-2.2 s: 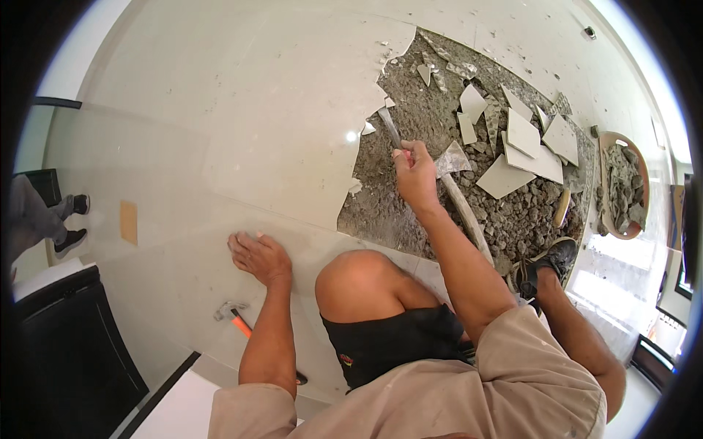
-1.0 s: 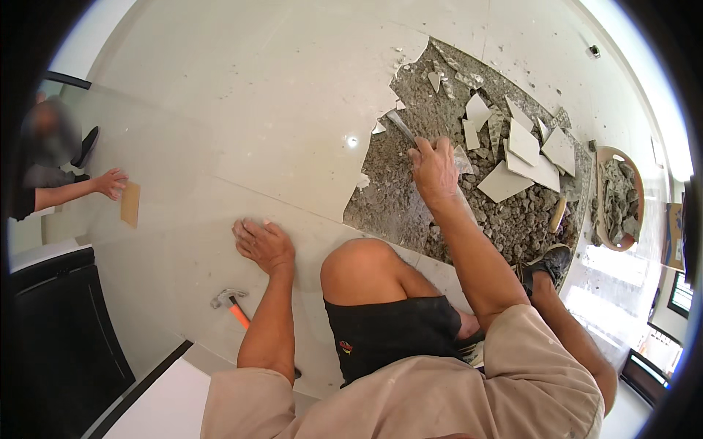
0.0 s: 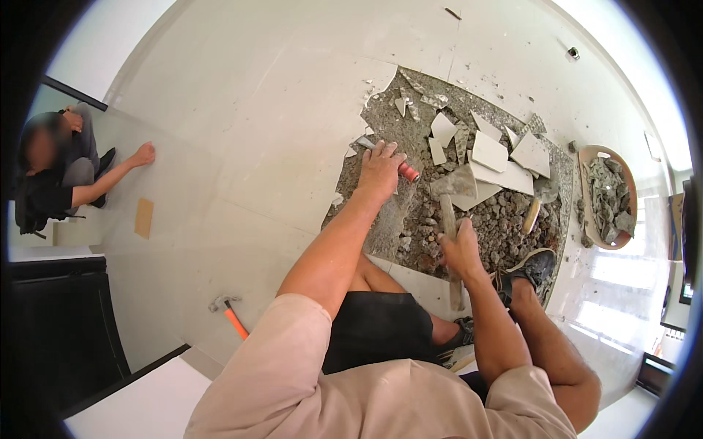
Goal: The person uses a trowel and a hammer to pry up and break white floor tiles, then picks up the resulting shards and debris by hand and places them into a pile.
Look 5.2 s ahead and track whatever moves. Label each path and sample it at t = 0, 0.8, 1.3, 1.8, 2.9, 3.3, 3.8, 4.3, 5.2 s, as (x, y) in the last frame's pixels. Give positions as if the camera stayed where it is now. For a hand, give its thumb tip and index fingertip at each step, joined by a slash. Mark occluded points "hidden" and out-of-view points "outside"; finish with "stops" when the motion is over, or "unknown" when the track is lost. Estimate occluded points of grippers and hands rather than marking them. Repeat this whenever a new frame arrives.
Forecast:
steel chisel with red handle: (389, 159) (391, 157) (390, 157) (389, 154) (380, 157) (385, 155) (398, 144) (385, 145) (381, 150)
hatchet with wooden handle: (449, 225) (421, 217) (422, 219) (417, 219) (406, 224) (412, 216) (441, 216) (437, 215) (439, 199)
left hand: (391, 168)/(402, 154) (404, 171)/(410, 158) (403, 171)/(409, 156) (399, 169)/(408, 155) (390, 169)/(400, 156) (394, 168)/(404, 153) (429, 154)/(425, 149) (417, 148)/(411, 145) (409, 154)/(401, 153)
right hand: (441, 232)/(452, 230) (438, 194)/(433, 199) (435, 198)/(431, 204) (425, 193)/(423, 198) (412, 197)/(411, 203) (409, 194)/(409, 200) (444, 202)/(444, 211) (440, 202)/(440, 210) (450, 184)/(440, 189)

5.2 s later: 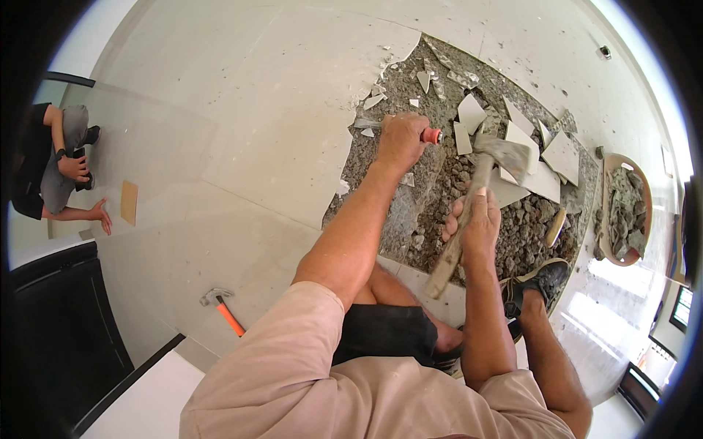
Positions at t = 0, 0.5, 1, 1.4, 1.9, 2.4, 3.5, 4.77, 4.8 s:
steel chisel with red handle: (398, 130) (395, 130) (398, 129) (389, 130) (391, 128) (391, 128) (387, 128) (405, 145) (404, 145)
hatchet with wooden handle: (468, 206) (448, 204) (450, 200) (441, 201) (438, 200) (433, 199) (436, 199) (457, 222) (450, 217)
left hand: (430, 138)/(422, 136) (428, 136)/(420, 134) (425, 133)/(425, 132) (416, 133)/(417, 135) (416, 130)/(418, 133) (417, 131)/(418, 134) (412, 132)/(414, 135) (439, 151)/(430, 150) (439, 151)/(430, 150)
right hand: (480, 186)/(466, 189) (465, 180)/(454, 188) (476, 180)/(464, 186) (440, 182)/(434, 191) (440, 180)/(435, 189) (435, 179)/(429, 187) (438, 175)/(433, 186) (465, 198)/(455, 206) (463, 196)/(454, 204)

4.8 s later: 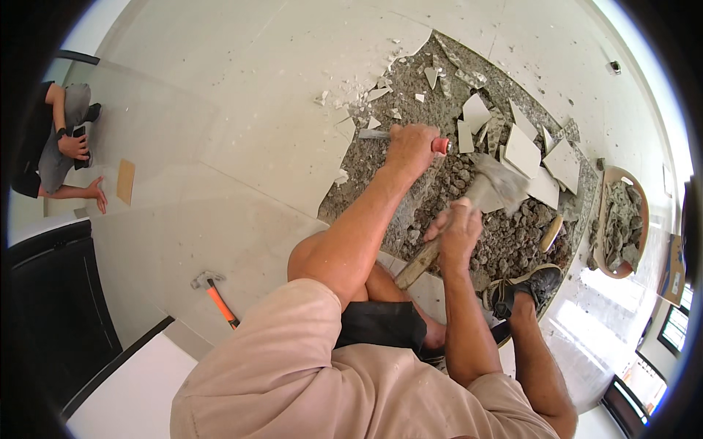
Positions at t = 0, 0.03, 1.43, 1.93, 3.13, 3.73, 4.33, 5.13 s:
steel chisel with red handle: (404, 139) (403, 140) (396, 137) (399, 135) (385, 120) (389, 118) (383, 125) (375, 127)
hatchet with wooden handle: (451, 219) (445, 214) (454, 206) (457, 203) (451, 213) (440, 215) (462, 200) (437, 196)
left hand: (439, 148)/(430, 146) (438, 147)/(429, 146) (421, 136)/(421, 138) (424, 134)/(427, 136) (416, 123)/(417, 122) (413, 130)/(413, 125) (412, 137)/(413, 132) (403, 133)/(405, 129)
right hand: (461, 196)/(451, 203) (459, 194)/(450, 201) (452, 178)/(447, 191) (454, 177)/(450, 188) (456, 184)/(446, 196) (446, 188)/(435, 198) (474, 175)/(461, 184) (434, 172)/(434, 187)

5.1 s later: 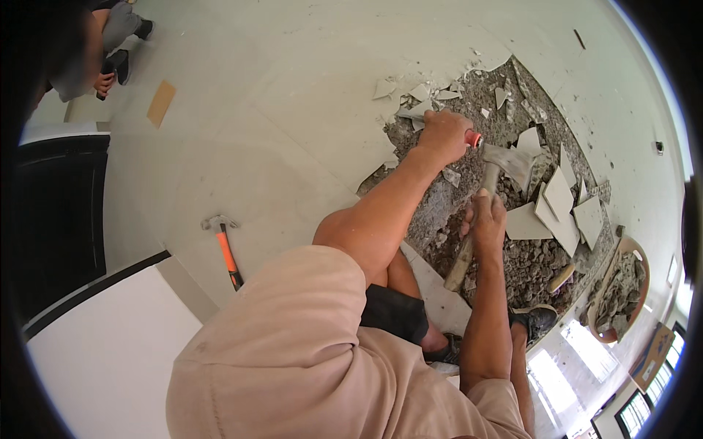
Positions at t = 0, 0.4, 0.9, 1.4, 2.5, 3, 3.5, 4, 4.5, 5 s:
steel chisel with red handle: (439, 126) (446, 128) (438, 125) (433, 116) (444, 160) (446, 161) (443, 160) (453, 154) (434, 160) (432, 156)
hatchet with wooden handle: (479, 211) (492, 220) (492, 212) (477, 212) (491, 241) (484, 243) (497, 236) (486, 244) (492, 253) (490, 255)
left hand: (464, 142)/(466, 139) (465, 141)/(466, 140) (462, 138)/(462, 138) (465, 126)/(463, 123) (475, 171)/(473, 167) (473, 170)/(473, 174) (468, 173)/(469, 172) (487, 166)/(488, 167) (472, 171)/(470, 168) (464, 161)/(459, 158)
right hand: (484, 188)/(478, 202) (507, 199)/(497, 202) (507, 190)/(495, 196) (481, 193)/(474, 202) (500, 221)/(490, 228) (497, 219)/(489, 227) (514, 220)/(503, 225) (495, 227)/(485, 235) (502, 232)/(491, 242) (500, 236)/(488, 243)

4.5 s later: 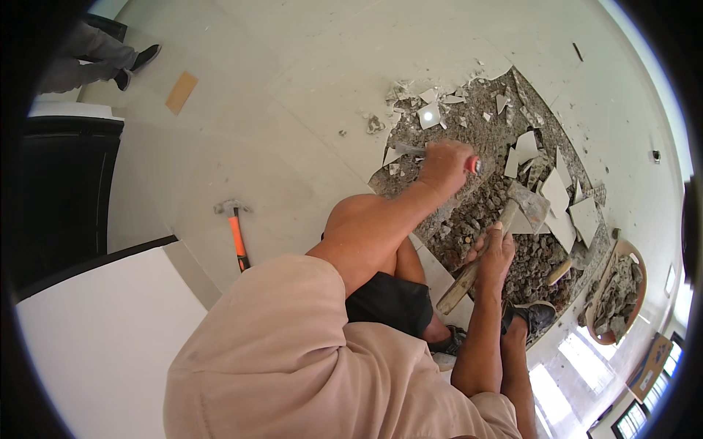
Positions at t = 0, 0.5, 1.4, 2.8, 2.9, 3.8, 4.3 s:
steel chisel with red handle: (437, 156) (435, 151) (425, 145) (414, 146) (409, 141) (335, 117) (263, 191)
hatchet with wooden handle: (491, 240) (489, 243) (473, 216) (482, 234) (484, 237) (480, 245) (403, 109)
left hand: (471, 166)/(469, 162) (464, 156)/(460, 153) (454, 150)/(449, 150) (454, 148)/(452, 148) (442, 133)/(437, 136) (361, 105)/(355, 90) (277, 176)/(259, 156)
right hand: (500, 221)/(490, 231) (499, 224)/(487, 231) (484, 202)/(478, 210) (488, 215)/(479, 225) (491, 220)/(481, 229) (480, 237)/(482, 228) (402, 139)/(415, 133)

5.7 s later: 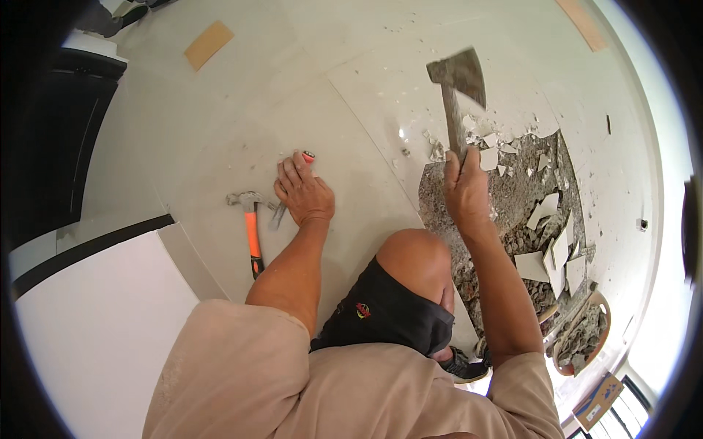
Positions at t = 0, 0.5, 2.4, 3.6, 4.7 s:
hatchet with wooden handle: (454, 126) (421, 131) (406, 96) (500, 71) (510, 69)
right hand: (444, 156)/(455, 161) (426, 155)/(443, 159) (411, 108)/(423, 117) (492, 95)/(491, 104) (501, 87)/(503, 101)

